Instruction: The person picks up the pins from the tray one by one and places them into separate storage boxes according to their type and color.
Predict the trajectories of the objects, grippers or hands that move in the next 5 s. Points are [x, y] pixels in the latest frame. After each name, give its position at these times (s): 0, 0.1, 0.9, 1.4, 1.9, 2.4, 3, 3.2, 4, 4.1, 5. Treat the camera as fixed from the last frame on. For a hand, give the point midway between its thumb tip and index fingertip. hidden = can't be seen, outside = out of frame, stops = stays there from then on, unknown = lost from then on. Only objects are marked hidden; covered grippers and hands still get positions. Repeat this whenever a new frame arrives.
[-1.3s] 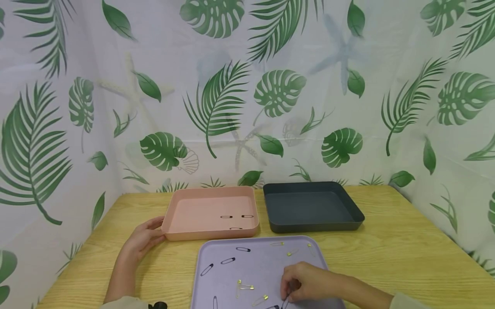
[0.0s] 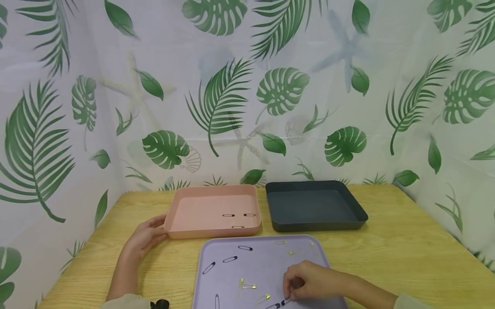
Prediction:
black safety pin: [288, 300] [287, 300] [276, 265] [264, 243] [253, 220] [247, 211] [246, 211] [246, 211] [248, 221] stops
right hand: [293, 285] [293, 283] [285, 253] [272, 234] [264, 214] [257, 206] [256, 206] [256, 206] [257, 206] [257, 206] [265, 223]

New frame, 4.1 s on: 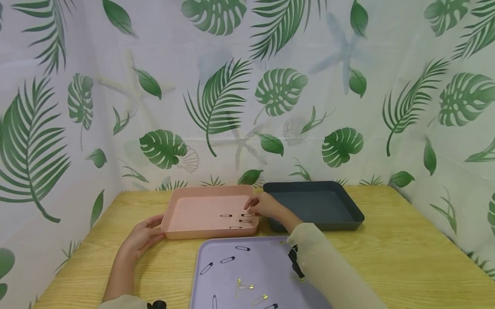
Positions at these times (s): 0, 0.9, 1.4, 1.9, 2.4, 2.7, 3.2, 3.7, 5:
black safety pin: [271, 306] [271, 306] [271, 306] [271, 306] [271, 306] [269, 307] [270, 306] [268, 304] [257, 241]
right hand: [255, 206] [263, 223] [271, 246] [276, 273] [279, 290] [278, 291] [278, 291] [280, 289] [267, 233]

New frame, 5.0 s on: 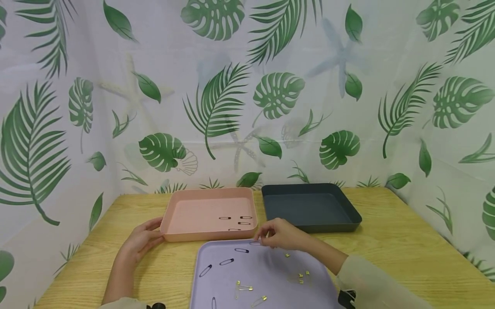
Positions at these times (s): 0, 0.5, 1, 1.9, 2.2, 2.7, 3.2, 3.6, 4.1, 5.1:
black safety pin: [256, 243] [250, 222] [245, 214] [243, 213] [243, 213] [243, 212] [246, 220] stops
right hand: [266, 235] [261, 217] [255, 209] [253, 207] [253, 207] [253, 207] [253, 206] [255, 208] [247, 230] [239, 249]

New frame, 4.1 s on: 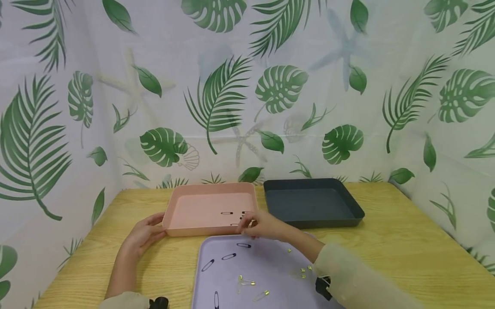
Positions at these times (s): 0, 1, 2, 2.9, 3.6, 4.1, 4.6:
black safety pin: [228, 256] [228, 256] [230, 256] [232, 237] [239, 206] [243, 206] [244, 205]
right hand: [249, 226] [241, 244] [242, 246] [243, 229] [249, 201] stops

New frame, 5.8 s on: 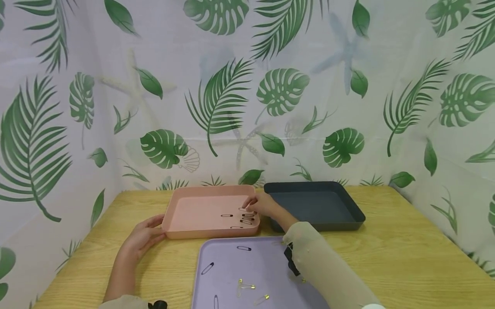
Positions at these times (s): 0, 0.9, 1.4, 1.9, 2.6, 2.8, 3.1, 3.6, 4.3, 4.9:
right hand: [254, 204] [254, 207] [252, 222] [252, 232] [256, 236] [255, 238] [255, 240] [255, 242] [255, 240] [253, 230]

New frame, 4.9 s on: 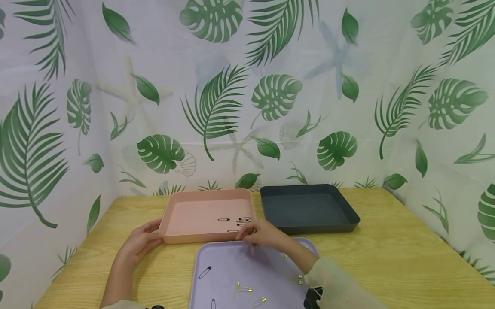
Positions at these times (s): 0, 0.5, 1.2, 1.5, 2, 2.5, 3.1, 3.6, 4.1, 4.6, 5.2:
black safety pin: [241, 241] [242, 222] [242, 213] [242, 213] [242, 214] [243, 220] hidden hidden hidden hidden hidden
right hand: [250, 232] [251, 215] [252, 208] [251, 208] [251, 209] [251, 209] [244, 213] [225, 238] [217, 251] [218, 258] [219, 259]

